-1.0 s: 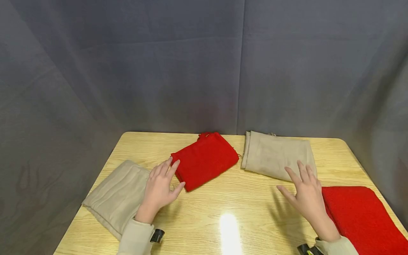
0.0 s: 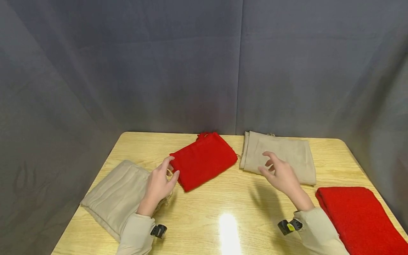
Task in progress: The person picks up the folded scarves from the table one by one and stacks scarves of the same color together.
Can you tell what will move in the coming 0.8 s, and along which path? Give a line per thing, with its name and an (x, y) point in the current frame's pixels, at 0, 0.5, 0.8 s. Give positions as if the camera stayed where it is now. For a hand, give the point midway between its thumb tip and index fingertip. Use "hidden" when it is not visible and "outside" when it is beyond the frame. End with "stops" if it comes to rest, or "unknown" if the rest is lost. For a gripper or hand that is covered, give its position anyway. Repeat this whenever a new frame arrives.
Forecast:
right hand: (258, 159) (250, 149) (244, 144)

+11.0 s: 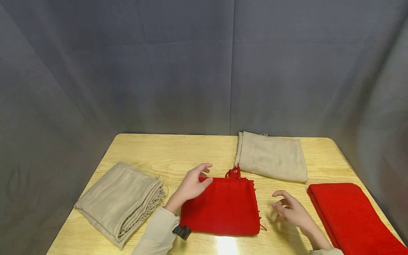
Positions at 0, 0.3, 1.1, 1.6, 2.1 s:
left hand: (212, 170) (226, 169) (264, 167) (275, 168) (280, 166)
right hand: (269, 196) (276, 198) (301, 203) (318, 208) (333, 212)

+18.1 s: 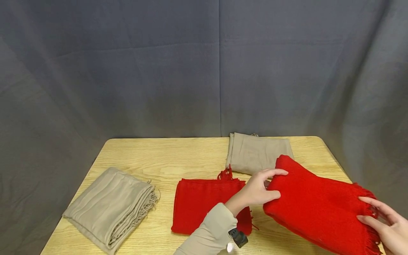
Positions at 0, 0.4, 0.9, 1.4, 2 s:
large folded red scarf: (319, 205) (315, 205) (310, 203) (304, 203) (298, 201)
left hand: (279, 180) (275, 179) (270, 179) (265, 178) (259, 178)
right hand: (349, 201) (344, 199) (338, 197) (332, 196) (325, 194)

